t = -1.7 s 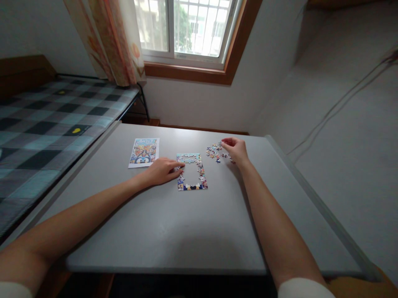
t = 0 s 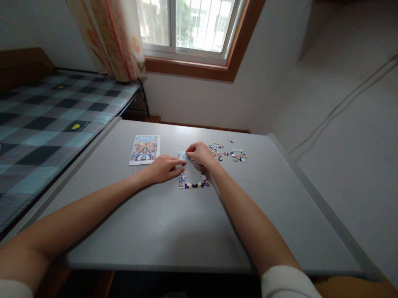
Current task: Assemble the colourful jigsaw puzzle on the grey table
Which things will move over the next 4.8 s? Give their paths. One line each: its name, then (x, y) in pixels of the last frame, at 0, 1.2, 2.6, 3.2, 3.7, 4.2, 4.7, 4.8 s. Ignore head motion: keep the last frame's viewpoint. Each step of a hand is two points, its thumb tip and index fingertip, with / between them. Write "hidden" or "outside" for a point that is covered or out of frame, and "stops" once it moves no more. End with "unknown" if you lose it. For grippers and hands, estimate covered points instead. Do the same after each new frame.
light blue puzzle piece: (188, 156) (188, 156) (189, 155) (188, 155) (187, 155) (195, 149) (196, 154) (196, 154)
right hand: (188, 154)/(185, 154) (189, 155)/(186, 153) (190, 153)/(187, 152) (190, 154)/(186, 153) (187, 157)/(185, 154) (196, 148)/(194, 147) (198, 153)/(194, 154) (198, 153)/(194, 154)

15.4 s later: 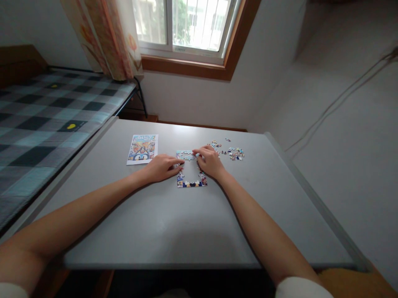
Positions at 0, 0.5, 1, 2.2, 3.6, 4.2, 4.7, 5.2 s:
blue and dark patterned puzzle piece: hidden hidden hidden (241, 153) (241, 153) (242, 144) (250, 143) (247, 145)
right hand: (200, 156)/(191, 154) (197, 156)/(190, 154) (230, 148)/(224, 143) (254, 153)/(250, 141) (240, 151)/(243, 152) (244, 141)/(245, 144) (251, 144)/(252, 144) (251, 145)/(250, 144)

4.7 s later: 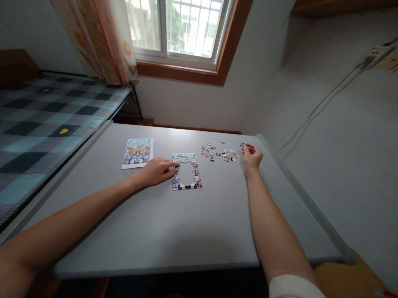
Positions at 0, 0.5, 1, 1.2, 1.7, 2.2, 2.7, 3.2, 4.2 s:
blue and dark patterned puzzle piece: (242, 145) (240, 146) (239, 147) (239, 147) (236, 147) (227, 145) (201, 159) stops
right hand: (243, 145)/(244, 146) (243, 147)/(242, 146) (242, 148)/(241, 146) (241, 148)/(241, 146) (239, 148)/(238, 146) (230, 145)/(229, 144) (203, 157)/(198, 155) (205, 156)/(206, 156) (201, 161)/(203, 160)

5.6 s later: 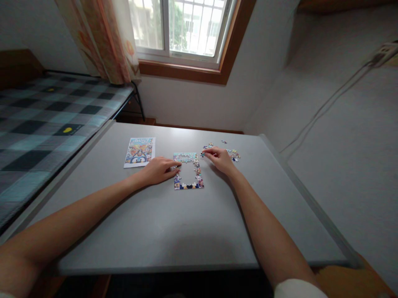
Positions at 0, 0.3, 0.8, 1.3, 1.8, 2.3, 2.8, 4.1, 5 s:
multicoloured puzzle piece: hidden hidden hidden hidden (210, 147) (210, 147) (209, 145) (210, 146) (204, 141)
right hand: (205, 153)/(202, 154) (204, 154)/(202, 154) (209, 155)/(204, 155) (210, 156)/(206, 154) (224, 151)/(220, 144) (215, 150)/(214, 133) (208, 144)/(212, 139) (212, 148)/(213, 146) (204, 142)/(202, 140)

